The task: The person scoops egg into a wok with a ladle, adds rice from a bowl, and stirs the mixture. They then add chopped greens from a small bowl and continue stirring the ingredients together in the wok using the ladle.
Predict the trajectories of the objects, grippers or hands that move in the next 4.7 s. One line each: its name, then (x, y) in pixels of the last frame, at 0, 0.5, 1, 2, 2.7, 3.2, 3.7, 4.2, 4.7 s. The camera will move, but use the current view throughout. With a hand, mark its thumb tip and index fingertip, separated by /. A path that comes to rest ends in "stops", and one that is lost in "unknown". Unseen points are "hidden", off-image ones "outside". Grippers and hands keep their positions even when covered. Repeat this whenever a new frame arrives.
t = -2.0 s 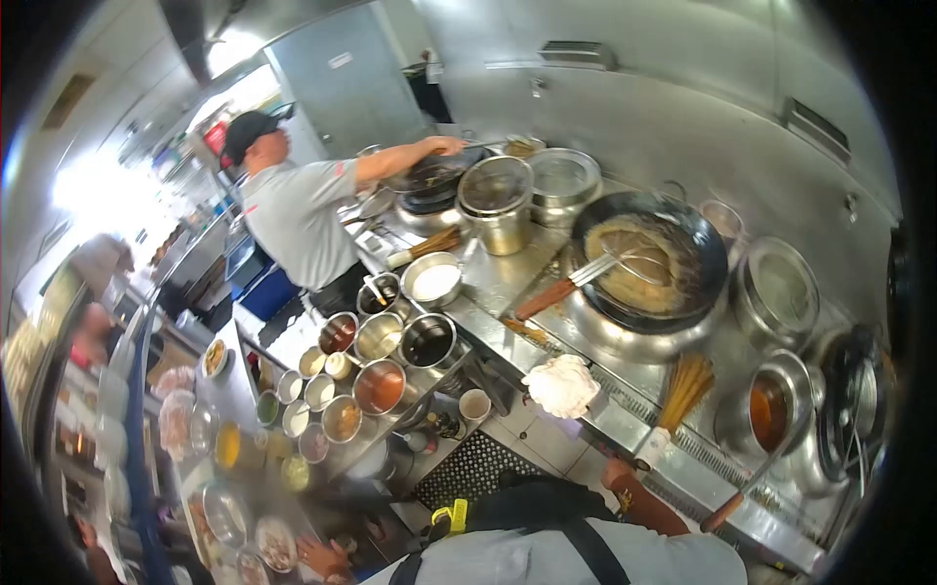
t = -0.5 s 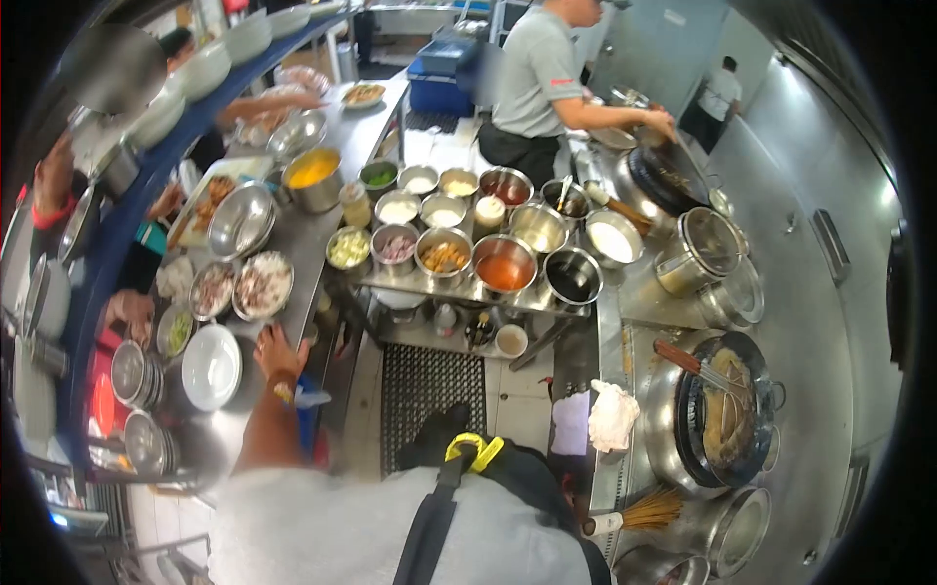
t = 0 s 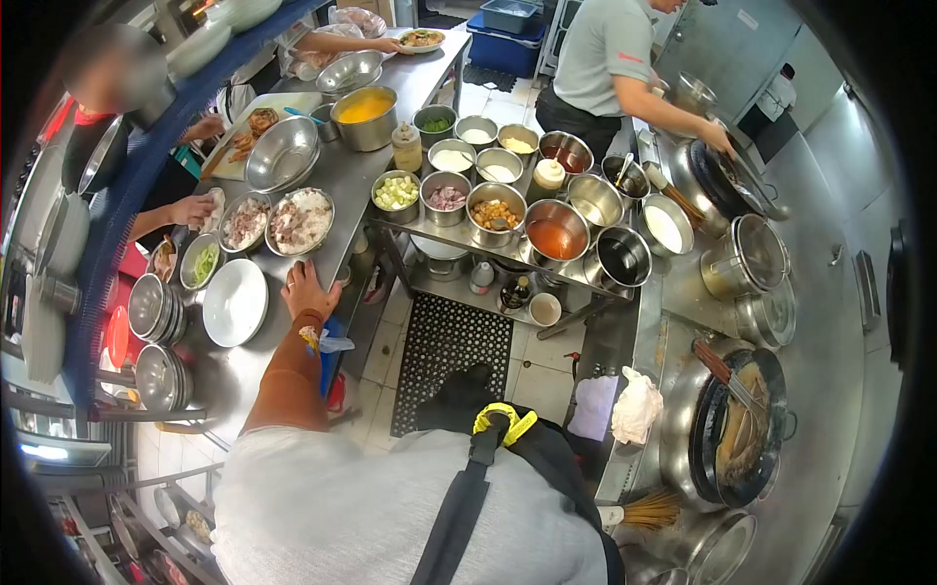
steel bowl of rice and chopped meat: (300, 221) (300, 221) (300, 221) (300, 221) (300, 221) (299, 219) (320, 206) (373, 186) (404, 177)
small metal seasoning spoon: hidden hidden hidden hidden hidden hidden (447, 114) (451, 124) (475, 128)
left hand: (337, 285)/(308, 261) (337, 284)/(309, 260) (338, 285)/(311, 262) (337, 284)/(308, 261) (333, 275)/(303, 254) (285, 248)/(287, 254) (295, 233)/(298, 235) (344, 206)/(343, 211) (374, 193)/(370, 199)
right hand: (562, 478)/(566, 481) (562, 478)/(567, 480) (556, 480)/(562, 481) (550, 466)/(551, 469) (488, 209)/(488, 210) (469, 154)/(476, 156) (468, 108)/(479, 120) (468, 117)/(476, 131) (508, 123)/(507, 137)

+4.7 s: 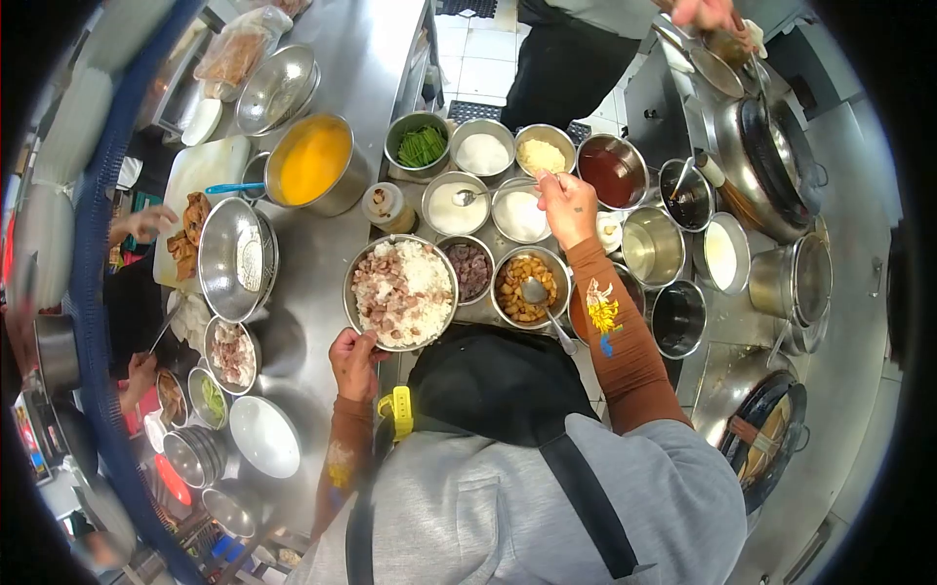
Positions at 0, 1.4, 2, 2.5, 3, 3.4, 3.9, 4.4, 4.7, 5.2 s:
steel bowl of rice and chopped meat: (401, 292) (444, 268) (464, 240) (440, 261) (431, 261) (411, 277) (296, 361) (309, 393) stops
small metal seasoning spoon: (490, 192) (551, 140) (573, 143) (481, 135) (489, 139) (501, 171) (520, 231) hidden hidden hidden
left hand: (369, 331)/(367, 342) (402, 310)/(401, 319) (420, 281)/(419, 288) (402, 305)/(404, 312) (400, 307)/(400, 314) (390, 310)/(393, 313) (306, 398)/(306, 389) (432, 375)/(445, 377) (603, 438)/(602, 435) (695, 453)/(710, 440)
right hand: (542, 174)/(540, 191) (567, 120)/(573, 135) (626, 134)/(621, 155) (488, 107)/(499, 118) (528, 102)/(533, 123) (542, 143)/(558, 153) (516, 292)/(525, 285) (586, 466)/(584, 457) (616, 495)/(612, 496) (586, 479)/(597, 477)

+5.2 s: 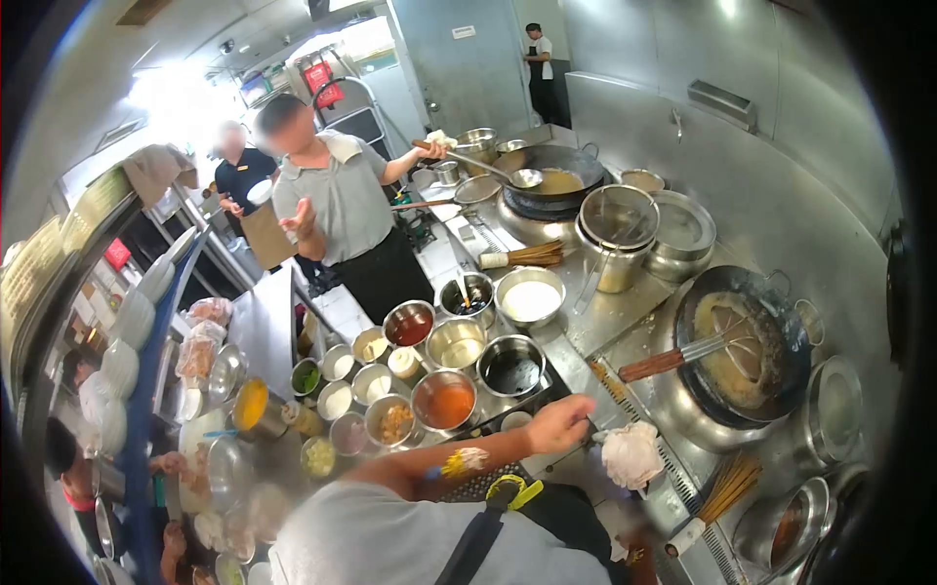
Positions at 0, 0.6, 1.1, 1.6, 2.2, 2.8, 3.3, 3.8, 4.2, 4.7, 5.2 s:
wooden-handled skimmer: (700, 350) (727, 309) (709, 304) (736, 358) (753, 388) (749, 369) (719, 328) (737, 302) (708, 341) (695, 341) (695, 341)
long metal ladle: (781, 568) (781, 568) (801, 542) (799, 411) (787, 404) (793, 405) (819, 453) (806, 545) (802, 535) (796, 543) (791, 551)
left hand: (584, 427)/(591, 406) (665, 345)/(688, 321) (677, 343)/(675, 350) (723, 391)/(723, 388) (738, 420)/(738, 421) (725, 404)/(725, 401) (688, 360)/(689, 360) (694, 345)/(710, 319) (644, 371)/(668, 346) (586, 457)/(599, 444) (576, 488)/(596, 469)
right hand: (615, 540)/(633, 531) (758, 569)/(786, 553) (751, 578)/(777, 567) (738, 481)/(772, 465) (727, 490)/(755, 470) (717, 498)/(749, 474) (738, 554)/(772, 531) outside outside/(767, 580) (612, 517)/(615, 518) (598, 475)/(592, 468)

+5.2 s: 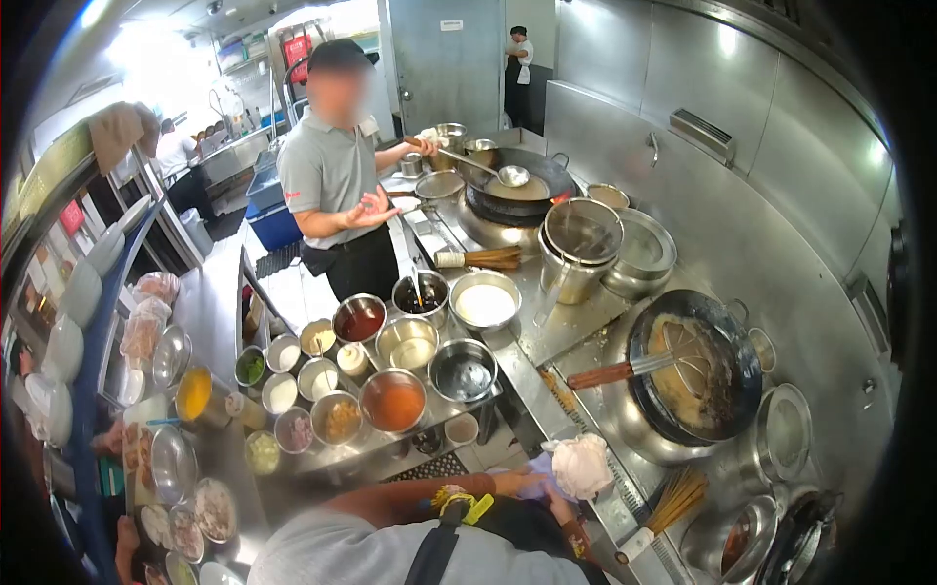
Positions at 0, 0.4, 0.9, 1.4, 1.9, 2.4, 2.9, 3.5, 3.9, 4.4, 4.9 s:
left hand: (525, 496)/(545, 478) (521, 516)/(530, 500) (380, 554)/(375, 540) (276, 562)/(258, 548) (268, 567)/(247, 554) outside outside outside outside outside outside
right hand: (547, 483)/(541, 477) (537, 488)/(525, 493) (545, 552)/(549, 548) (473, 536)/(477, 530) (491, 535)/(497, 532) (382, 513)/(388, 515) (474, 547)/(471, 551) (422, 545)/(424, 549) (430, 546)/(432, 549) (449, 539)/(449, 536) (452, 548)/(445, 544)

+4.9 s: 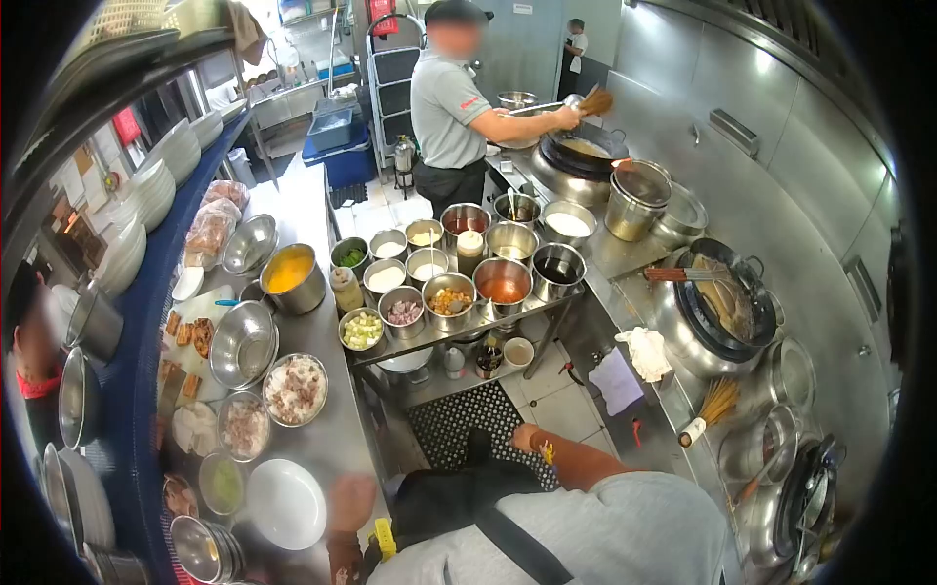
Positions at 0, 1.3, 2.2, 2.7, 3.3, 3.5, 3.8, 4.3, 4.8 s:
left hand: (371, 487)/(365, 479) (390, 478)/(366, 451) (386, 476)/(366, 450) (383, 476)/(361, 450) (381, 475)/(361, 450) (382, 475)/(361, 450) (382, 476)/(362, 450) (382, 476)/(362, 451) (372, 477)/(351, 455)
right hand: (525, 448)/(517, 446) (500, 452)/(507, 453) (495, 444)/(501, 443) (511, 458)/(506, 455) (501, 454)/(498, 456) (507, 459)/(506, 455) (504, 458)/(504, 456) (501, 456)/(499, 459) (498, 448)/(496, 455)

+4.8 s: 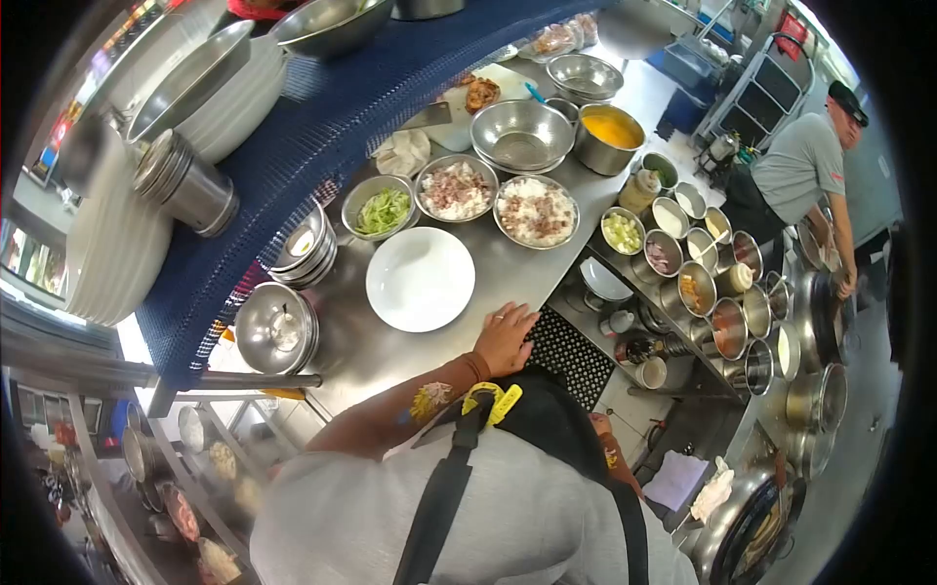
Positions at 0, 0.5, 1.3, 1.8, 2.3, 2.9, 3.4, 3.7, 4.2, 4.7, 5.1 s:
wooden-handled skimmer: (779, 490) (779, 490) (779, 490) (779, 490) (779, 490) (779, 490) (779, 490) (779, 490) (779, 490) (802, 508) (796, 511)
round metal mesh strainer: (832, 398) (832, 398) (832, 398) (832, 398) (832, 398) (832, 398) (831, 400) (824, 464) outside outside (758, 562)
left hand: (521, 342)/(531, 310) (458, 257)/(447, 229) (493, 291)/(488, 263) (655, 431)/(652, 442) (717, 484)/(710, 483) (774, 442)/(775, 439) (769, 388)/(769, 387) (769, 406)/(771, 406) (781, 471)/(798, 480) (803, 486)/(807, 488) (790, 496)/(790, 497)
right hand: (586, 419)/(577, 421) (581, 427)/(584, 428) (598, 435)/(600, 435) (636, 431)/(641, 419) (608, 532)/(620, 533) (816, 448)/(817, 443) (825, 406)/(823, 401) (833, 442)/(831, 444) (748, 580)/(753, 582) outside (745, 577)/(749, 576)

